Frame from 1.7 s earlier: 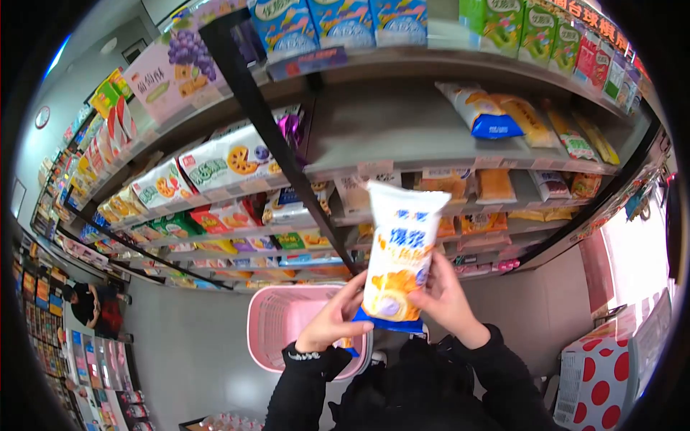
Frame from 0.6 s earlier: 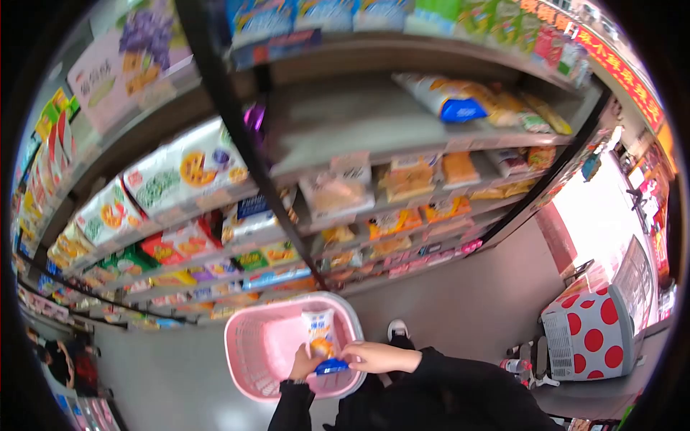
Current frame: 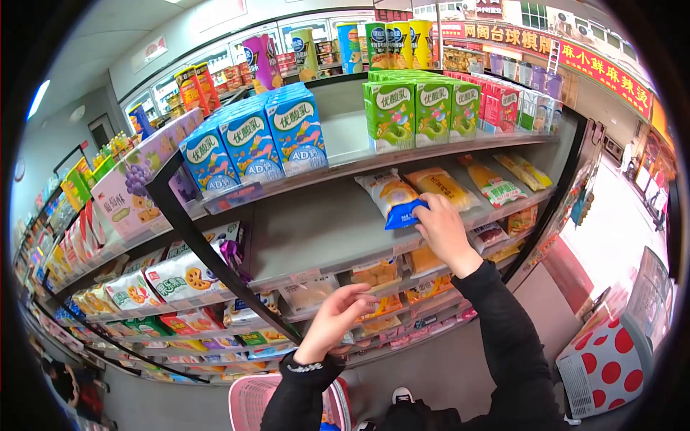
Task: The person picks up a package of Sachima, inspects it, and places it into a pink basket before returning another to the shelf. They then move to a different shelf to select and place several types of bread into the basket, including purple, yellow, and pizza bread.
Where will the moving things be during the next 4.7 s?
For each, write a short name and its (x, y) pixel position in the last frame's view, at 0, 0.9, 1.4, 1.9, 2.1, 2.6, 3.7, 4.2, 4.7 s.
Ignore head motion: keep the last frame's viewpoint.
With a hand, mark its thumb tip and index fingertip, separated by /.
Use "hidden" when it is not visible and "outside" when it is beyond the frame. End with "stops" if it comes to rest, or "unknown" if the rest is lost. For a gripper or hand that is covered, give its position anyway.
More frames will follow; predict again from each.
white and blue croissant packet: (392, 197) (366, 317) (313, 416) (316, 403) (313, 403) (310, 397) stops
orange and yellow cake packet: (443, 189) (443, 189) (443, 189) (443, 189) (443, 189) (443, 189) (437, 192) (399, 276) (312, 400)
left hand: (364, 301)/(369, 287) (352, 367)/(359, 332) outside/(310, 418) (320, 420)/(316, 406) (319, 421)/(312, 406) (316, 407)/(312, 393) (420, 212)/(442, 219) (389, 317)/(388, 282) (307, 421)/(308, 401)
right hand: (423, 222)/(419, 210) (389, 371)/(394, 341) (316, 421)/(316, 403) (323, 427)/(320, 413) outside/(322, 421) (360, 377)/(355, 367) (462, 202)/(463, 197) (418, 321)/(431, 285) (313, 406)/(307, 392)

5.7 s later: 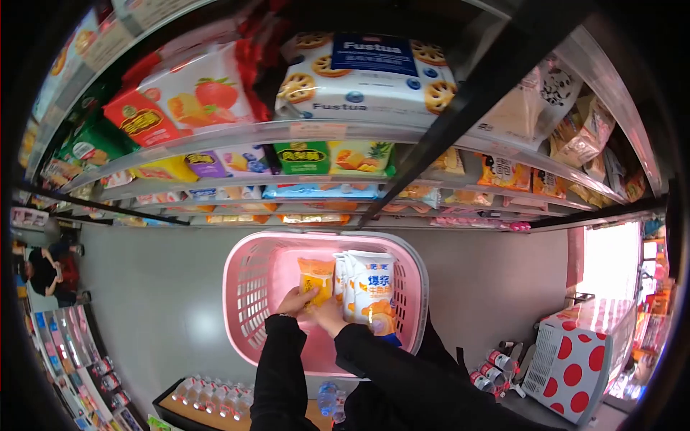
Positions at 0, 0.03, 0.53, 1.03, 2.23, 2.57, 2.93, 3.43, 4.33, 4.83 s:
triangular pizza bread packet: (654, 154) (654, 154) (654, 154) (654, 154) (657, 152) (657, 152) hidden hidden (495, 337) (296, 319)
left hand: (315, 289)/(317, 289) (317, 289)/(318, 290) (312, 310)/(308, 295) (458, 321)/(454, 295) (663, 217)/(660, 209) (662, 215)/(657, 207) unknown
right hand: (309, 303)/(319, 295) (310, 303)/(320, 295) (303, 322)/(294, 313) (566, 325)/(555, 311) (664, 185)/(663, 178) (663, 183)/(662, 180) unknown

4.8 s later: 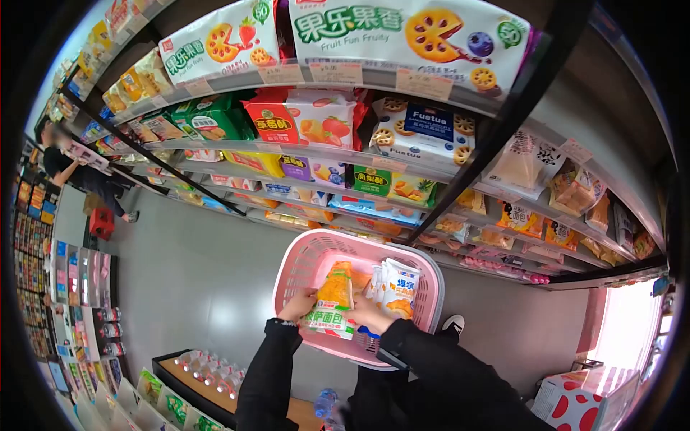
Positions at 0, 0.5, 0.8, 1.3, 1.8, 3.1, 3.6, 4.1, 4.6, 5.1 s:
triangular pizza bread packet: (334, 301) (329, 283) stops
long pale yellow bread packet: (662, 214) (662, 214) (662, 214) (662, 214) (662, 214) hidden (665, 257) (595, 327) (438, 345) (348, 295)
left hand: (317, 297)/(322, 293) (319, 283)/(313, 277) (323, 286)/(317, 277) unknown
right hand: (341, 314)/(342, 304) (334, 298)/(339, 291) (329, 307)/(332, 302) unknown

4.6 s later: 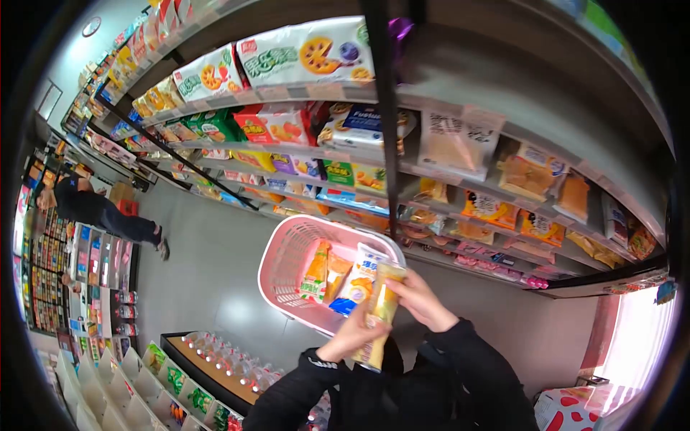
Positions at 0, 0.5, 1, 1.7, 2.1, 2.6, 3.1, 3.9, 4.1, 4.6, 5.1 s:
long pale yellow bread packet: (378, 316) (327, 277) (338, 281) hidden hidden hidden hidden (333, 272) stops
long bright yellow bread packet: hidden hidden hidden hidden hidden (665, 202) hidden (611, 268) (551, 296) (390, 306) (331, 281)
left hand: (388, 326)/(381, 301) (327, 279)/(323, 271) (342, 288)/(341, 278) (544, 326)/(552, 309) (599, 323)/(602, 312) (605, 300)/(606, 292) unknown
right hand: (388, 280)/(385, 271) (322, 269)/(324, 277) (332, 259)/(338, 259) (576, 317)/(572, 299) unknown

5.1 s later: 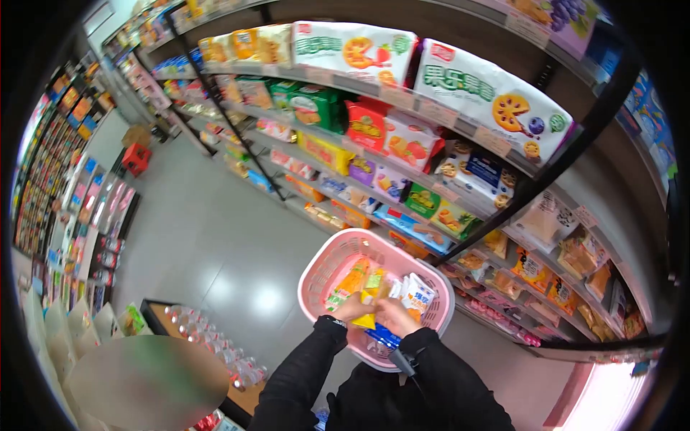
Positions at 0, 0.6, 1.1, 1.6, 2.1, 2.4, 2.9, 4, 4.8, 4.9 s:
left hand: (377, 308)/(367, 299) (363, 303)/(361, 298) unknown
right hand: (375, 301)/(370, 299) (449, 338)/(444, 330) unknown

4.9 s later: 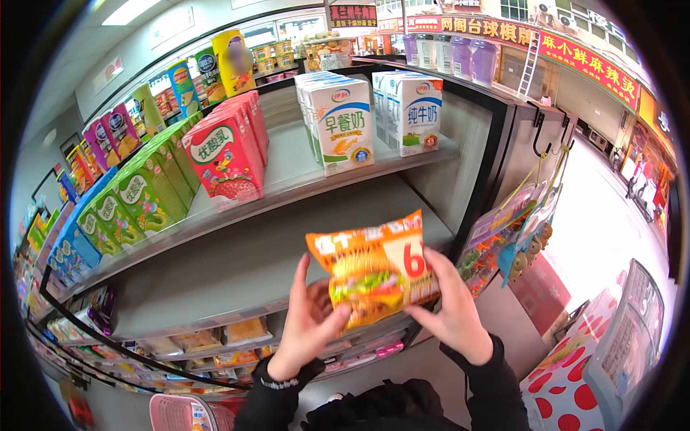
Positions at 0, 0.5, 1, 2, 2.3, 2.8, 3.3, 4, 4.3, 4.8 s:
orange burger packet: (371, 272) (361, 236) (366, 221) (392, 198) stops
orange burger packet: hidden hidden hidden hidden hidden hidden hidden (387, 293) (377, 325) (376, 258)
left hand: (348, 309)/(306, 257) (337, 250)/(320, 218) (355, 254)/(352, 223) (382, 350)/(388, 333) (373, 346)/(375, 333) (356, 347)/(358, 335) (361, 344)/(362, 332) (380, 279)/(383, 275) (359, 336)/(360, 328) (359, 269)/(359, 251)
right hand: (411, 309)/(429, 254) (390, 254)/(395, 210) (402, 238)/(398, 213) (401, 299)/(402, 281) (378, 272)/(383, 251) (378, 252)/(379, 245) (380, 255)/(382, 245) (398, 302)/(398, 269) (416, 354)/(410, 319) (434, 292)/(432, 256)

